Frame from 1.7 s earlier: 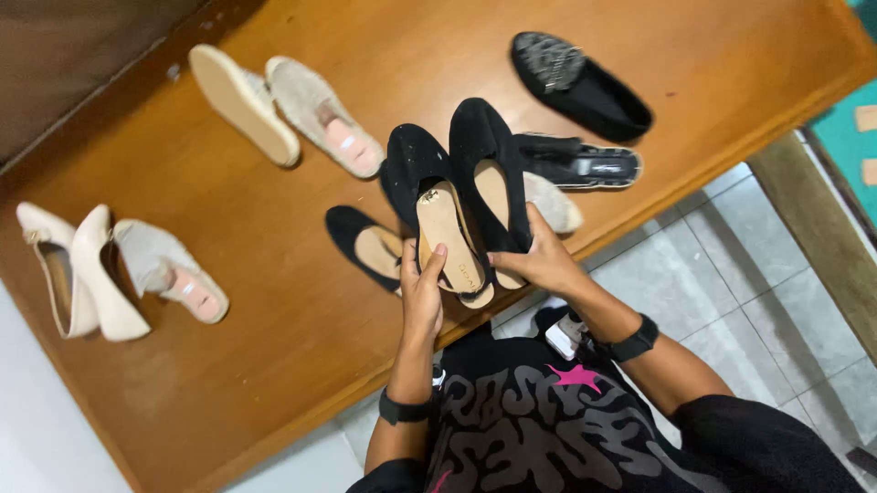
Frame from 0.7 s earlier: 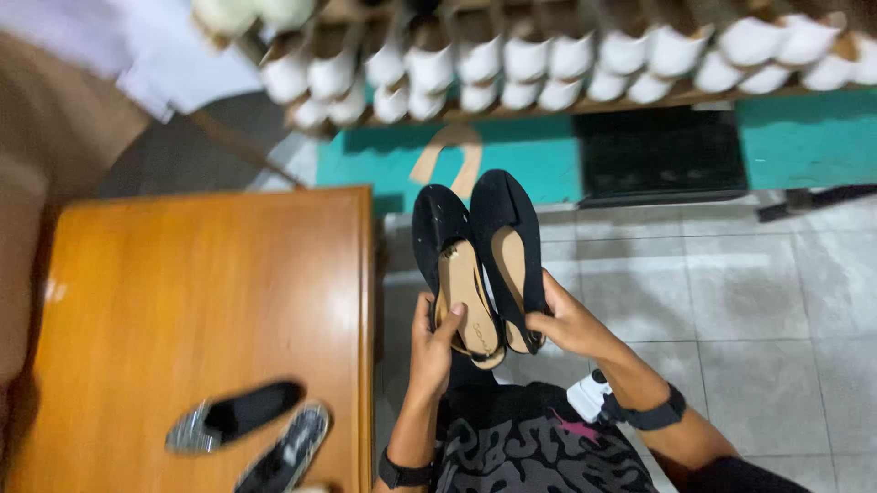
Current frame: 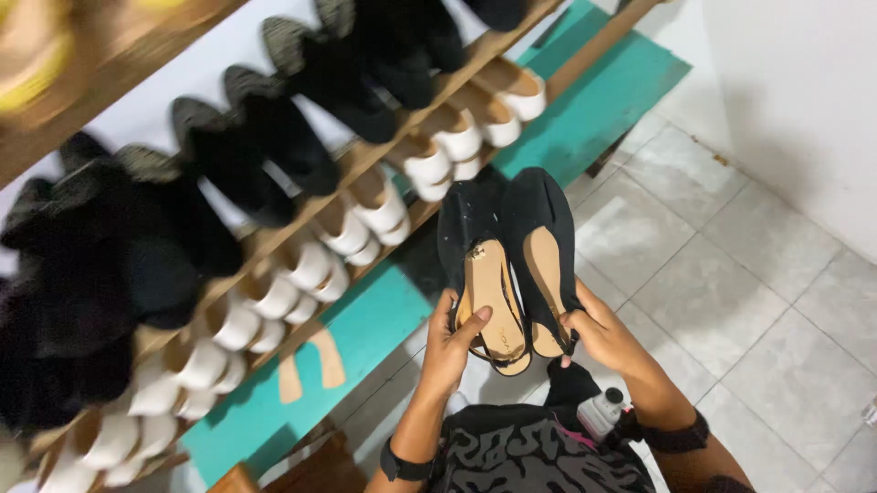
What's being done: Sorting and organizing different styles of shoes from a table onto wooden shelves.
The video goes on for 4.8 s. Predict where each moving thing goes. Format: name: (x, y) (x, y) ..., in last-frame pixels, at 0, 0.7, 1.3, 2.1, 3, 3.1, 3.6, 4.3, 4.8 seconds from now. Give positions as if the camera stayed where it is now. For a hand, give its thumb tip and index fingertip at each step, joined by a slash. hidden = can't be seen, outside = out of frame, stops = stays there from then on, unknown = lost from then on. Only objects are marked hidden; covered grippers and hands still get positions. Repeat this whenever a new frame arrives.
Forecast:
black slingback flat: (482, 271) (642, 68) (579, 43) (578, 41) (593, 2) outside (593, 8) (574, 20) (553, 71)
black slingback flat: (544, 260) (684, 45) outside (596, 5) outside outside outside (589, 15) (568, 52)
left hand: (485, 310)/(477, 299) (615, 133)/(603, 128) (547, 78)/(537, 61) (537, 65)/(527, 63) (570, 52)/(546, 39) (571, 52)/(548, 35) (565, 65)/(544, 36) (577, 66)/(543, 49) (483, 317)/(472, 310)
right hand: (569, 318)/(551, 266) (687, 119)/(668, 88) (610, 36)/(595, 24) (589, 37)/(574, 29) (594, 40)/(583, 6) (593, 43)/(582, 12) (596, 43)/(584, 11) (593, 39)/(595, 10) (504, 185)/(498, 187)

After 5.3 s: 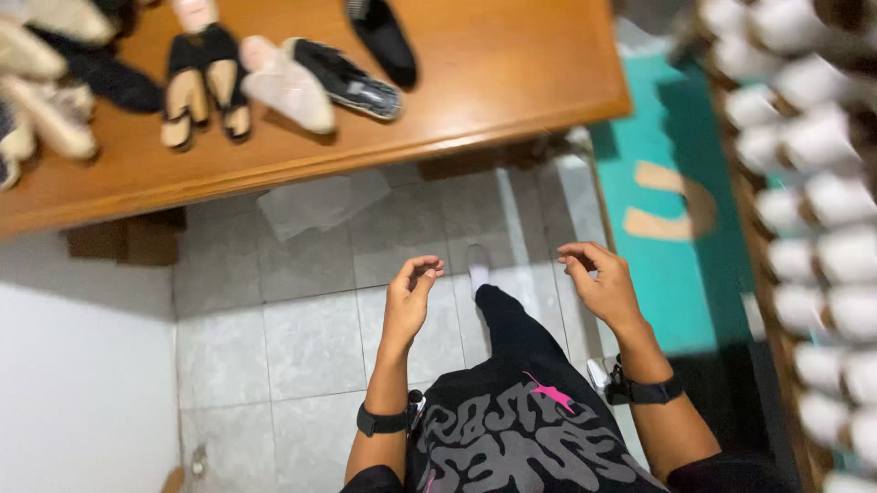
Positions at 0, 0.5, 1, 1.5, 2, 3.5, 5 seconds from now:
beige mesh mule with pink insole: (288, 86) (288, 86) (291, 82) (314, 57) (306, 11) outside (257, 11)
beige patterned mule with pink insole: (196, 14) (196, 14) (196, 14) (196, 14) (196, 14) outside outside
left hand: (431, 271)/(436, 260) (270, 154)/(272, 144) (156, 98)/(154, 90) (177, 97)/(155, 84) (183, 95)/(160, 82) outside (236, 7)/outside
right hand: (568, 257)/(562, 248) (363, 88)/(358, 84) (235, 67)/(237, 42) (260, 54)/(267, 33) outside outside outside

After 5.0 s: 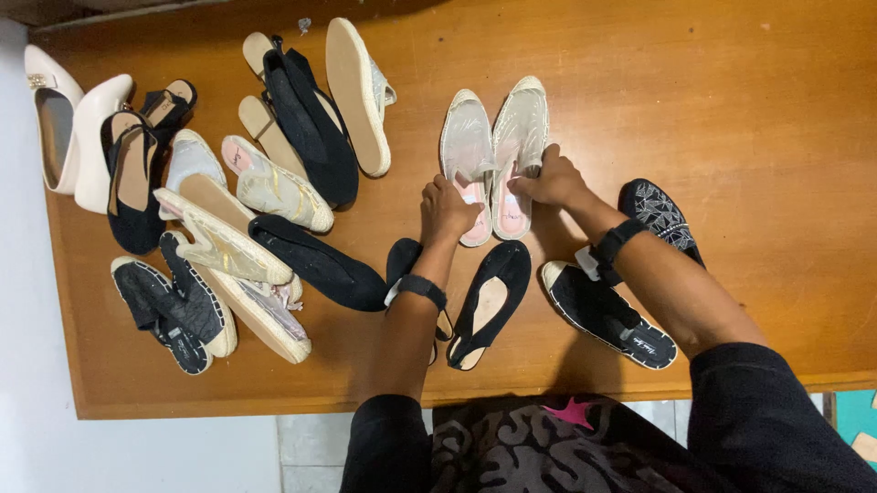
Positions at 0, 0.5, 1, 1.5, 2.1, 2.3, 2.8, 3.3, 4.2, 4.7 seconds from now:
beige mesh mule with pink insole: (467, 164) (472, 164) (478, 154) (656, 244) outside outside outside outside outside outside
beige patterned mule with pink insole: (518, 153) (517, 143) (539, 135) (728, 263) outside outside outside outside outside outside
left hand: (483, 206)/(444, 183) (482, 201)/(449, 186) (484, 192)/(473, 177) (635, 303)/(628, 262) outside outside outside outside outside outside
right hand: (511, 188)/(552, 160) (516, 182)/(548, 157) (552, 180)/(564, 153) (714, 330)/(746, 301) outside outside outside outside outside outside

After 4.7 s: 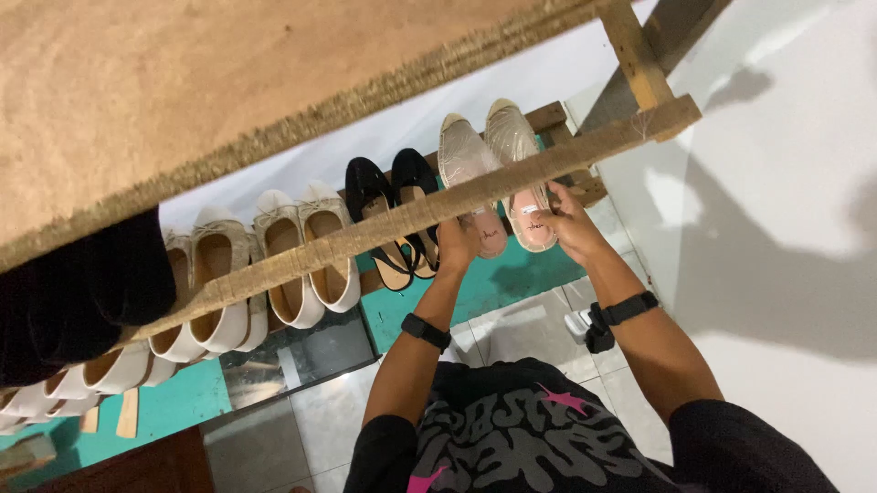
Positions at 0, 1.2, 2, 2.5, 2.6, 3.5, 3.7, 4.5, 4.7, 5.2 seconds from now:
beige mesh mule with pink insole: (471, 185) (462, 178) (463, 177) (461, 167) (458, 163) (456, 189) (456, 189) hidden hidden hidden
beige patterned mule with pink insole: (519, 174) (509, 168) (509, 164) (506, 148) (503, 146) (504, 173) (504, 173) hidden hidden hidden
left hand: (466, 211)/(465, 204) (482, 221)/(471, 191) (488, 211)/(480, 192) (472, 205)/(475, 185) (470, 212)/(465, 185) (371, 314)/(362, 294) (261, 407)/(255, 391) outside outside outside
right hand: (535, 215)/(540, 182) (524, 202)/(537, 175) (493, 203)/(509, 178) (497, 204)/(511, 172) (497, 210)/(515, 170) (426, 276)/(426, 254) (301, 359)/(300, 349) outside outside outside

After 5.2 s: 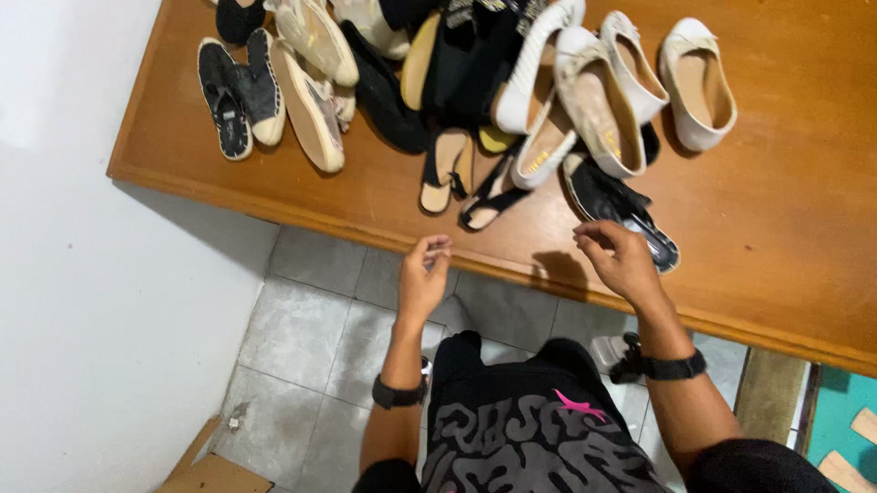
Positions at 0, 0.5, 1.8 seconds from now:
left hand: (445, 248)/(445, 237) (356, 109)/(356, 98) (313, 36)/(274, 5)
right hand: (582, 237)/(579, 227) (483, 72)/(481, 66) (381, 45)/outside

